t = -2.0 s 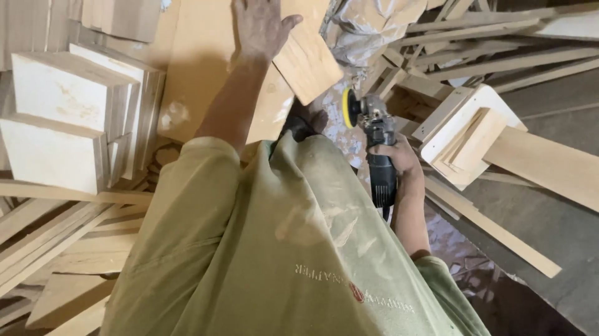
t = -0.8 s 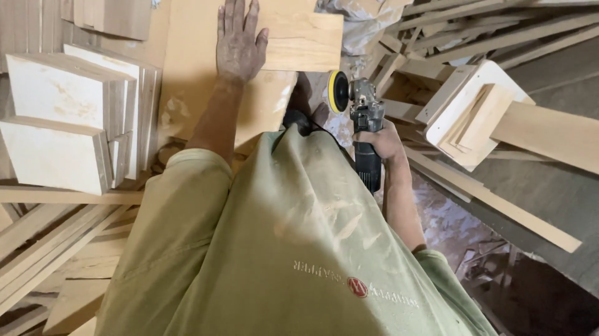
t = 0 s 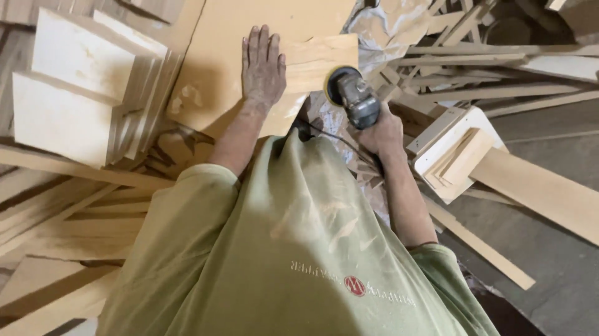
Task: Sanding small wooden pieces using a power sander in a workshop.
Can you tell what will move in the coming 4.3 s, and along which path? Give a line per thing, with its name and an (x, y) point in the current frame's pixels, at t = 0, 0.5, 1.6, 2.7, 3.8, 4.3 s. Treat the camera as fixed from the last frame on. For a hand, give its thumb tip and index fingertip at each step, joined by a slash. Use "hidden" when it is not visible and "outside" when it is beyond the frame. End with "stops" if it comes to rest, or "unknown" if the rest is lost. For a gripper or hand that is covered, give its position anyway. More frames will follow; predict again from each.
black power sander with yellow disc: (358, 103) (353, 62) (345, 65) (370, 88) (410, 95) (422, 133)
small pale wooden board with wavy edge: (302, 65) (302, 63) (304, 64) (306, 63) (309, 65) (309, 86)
left hand: (286, 57)/(276, 32) (285, 56)/(277, 31) (281, 58)/(276, 30) (280, 59)/(276, 32) (281, 58)/(276, 36) (289, 98)/(264, 102)
right hand: (352, 125)/(372, 102) (350, 94)/(364, 53) (353, 94)/(357, 59) (362, 114)/(375, 89) (401, 102)/(406, 98) (412, 135)/(416, 129)

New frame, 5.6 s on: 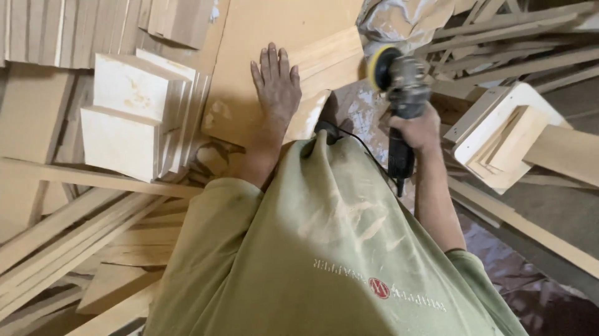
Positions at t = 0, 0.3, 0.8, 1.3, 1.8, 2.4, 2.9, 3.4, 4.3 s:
black power sander with yellow disc: (404, 105) (361, 92) (380, 71) (386, 78) (353, 103) (385, 93) (417, 112) (414, 124) (355, 58)
small pale wooden board with wavy edge: (311, 68) (312, 71) (311, 69) (310, 68) (312, 69) (315, 66) (312, 69) (324, 57) (315, 66)
left hand: (298, 68)/(282, 48) (296, 71)/(283, 49) (296, 71)/(283, 47) (295, 70)/(283, 48) (295, 72)/(281, 49) (295, 71)/(281, 50) (344, 89)/(331, 58) (339, 41)/(338, 29) (292, 63)/(281, 42)
right hand: (391, 122)/(400, 105) (364, 121)/(375, 87) (382, 95)/(384, 79) (385, 107)/(401, 69) (373, 130)/(367, 95) (390, 121)/(398, 92) (403, 129)/(407, 119) (403, 142)/(409, 131) (368, 91)/(366, 51)

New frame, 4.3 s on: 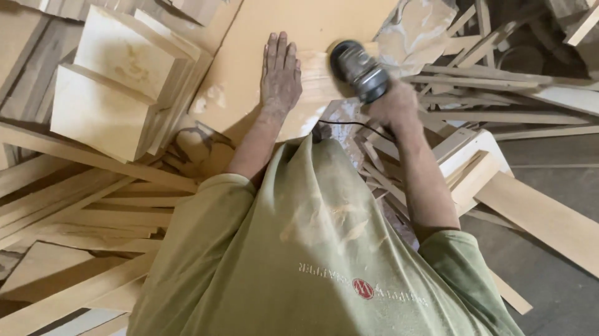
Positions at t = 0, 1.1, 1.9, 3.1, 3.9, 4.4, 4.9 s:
black power sander with yellow disc: (365, 77) (345, 107) (401, 94) (420, 150) (392, 124) (403, 78) (400, 68)
left hand: (301, 64)/(293, 40) (300, 61)/(292, 38) (299, 61)/(292, 39) (296, 110)/(286, 106) (304, 75)/(282, 51) stops
right hand: (371, 112)/(376, 72) (354, 131)/(356, 98) (390, 113)/(402, 96) (407, 144)/(410, 146) (382, 143)/(395, 123) (396, 109)/(409, 85) (388, 101)/(403, 76)

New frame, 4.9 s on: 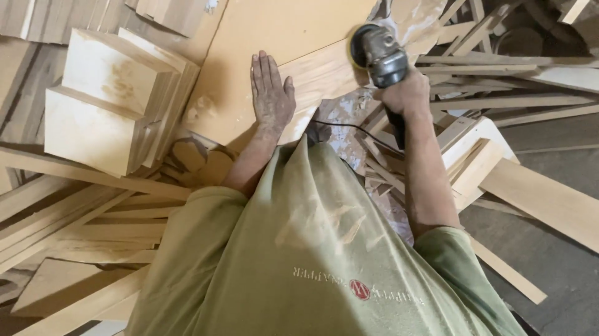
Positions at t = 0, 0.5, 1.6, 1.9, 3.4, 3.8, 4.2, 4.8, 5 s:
black power sander with yellow disc: (386, 63) (384, 101) (412, 131) (415, 137) (411, 138) (409, 134) (416, 139) (426, 150) (422, 146)
small pale wooden board with wavy edge: (314, 75) (313, 76) (322, 82) (318, 71) outside outside hidden hidden hidden
small streaked wooden board with wavy edge: hidden hidden hidden hidden hidden outside (315, 36) (333, 39) (331, 36)
left hand: (291, 77)/(269, 56) (291, 77)/(270, 56) (329, 100)/(326, 63) (308, 69)/(308, 57) outside (307, 26)/(301, 16) (326, 84)/(309, 78) (307, 35)/(301, 12) (298, 40)/(297, 29)
right hand: (376, 98)/(389, 72) (390, 129)/(397, 98) (402, 135)/(409, 129) (401, 134)/(405, 133) (404, 139)/(407, 138) (401, 132)/(405, 131) (410, 138)/(415, 137) (416, 151)/(418, 149) (415, 145)/(415, 146)

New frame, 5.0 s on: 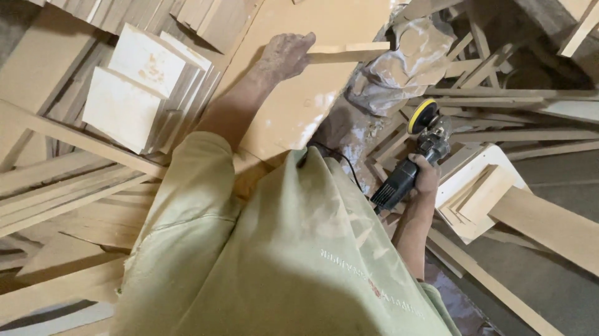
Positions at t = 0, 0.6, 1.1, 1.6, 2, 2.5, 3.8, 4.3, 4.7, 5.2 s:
black power sander with yellow disc: (419, 157) (413, 147) (395, 103) (390, 144) (402, 154) (356, 134) (397, 146) (381, 136) (378, 171) (395, 156)
small streaked wooden board with wavy edge: (335, 53) (324, 87) (329, 85) (326, 85) (325, 85) (329, 83) (332, 74) (331, 81) (330, 87) (329, 94)
left hand: (306, 56)/(305, 47) (315, 117)/(314, 81) (319, 87)/(308, 57) (320, 87)/(307, 58) (312, 117)/(311, 67) (311, 111)/(310, 68) (339, 67)/(326, 47) unknown
right hand: (412, 155)/(413, 157) (399, 147)/(403, 150) (387, 108)/(389, 104) (382, 154)/(383, 148) (388, 165)/(394, 162) (356, 162)/(373, 138) (391, 152)/(391, 145) (373, 141)/(374, 138) (371, 176)/(373, 170) (388, 159)/(388, 157)

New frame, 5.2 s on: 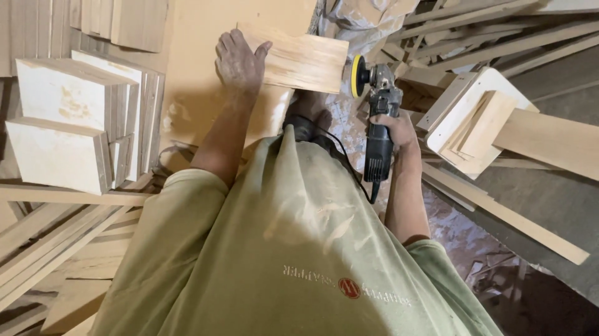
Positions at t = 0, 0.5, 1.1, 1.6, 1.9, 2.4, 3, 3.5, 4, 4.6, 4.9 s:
black power sander with yellow disc: (380, 114) (370, 105) (376, 143) (355, 93) (325, 66) (307, 75) (362, 36) (334, 59) (398, 85) (407, 118) (411, 119)
small streaked wooden board with wavy edge: (291, 60) (290, 60) (293, 59) (288, 58) (284, 59) (286, 57) (287, 55) (287, 55) (289, 53) (278, 71) (292, 40)
left hand: (271, 43)/(237, 38) (270, 44)/(241, 20) (266, 53)/(235, 35) (264, 58)/(245, 34) (262, 57)/(245, 34) (261, 58)/(246, 33) (261, 57)/(246, 34) (262, 56)/(245, 33) (261, 56)/(243, 34) (264, 102)/(240, 105) (280, 69)/(268, 80)
right hand: (372, 119)/(373, 116) (360, 114)/(362, 106) (366, 152)/(369, 147) (343, 118)/(370, 104) (342, 95)/(346, 65) (329, 99)/(325, 74) (361, 75)/(370, 46) (344, 93)/(349, 60) (384, 107)/(398, 95) (396, 118)/(403, 111) (400, 123)/(406, 117)

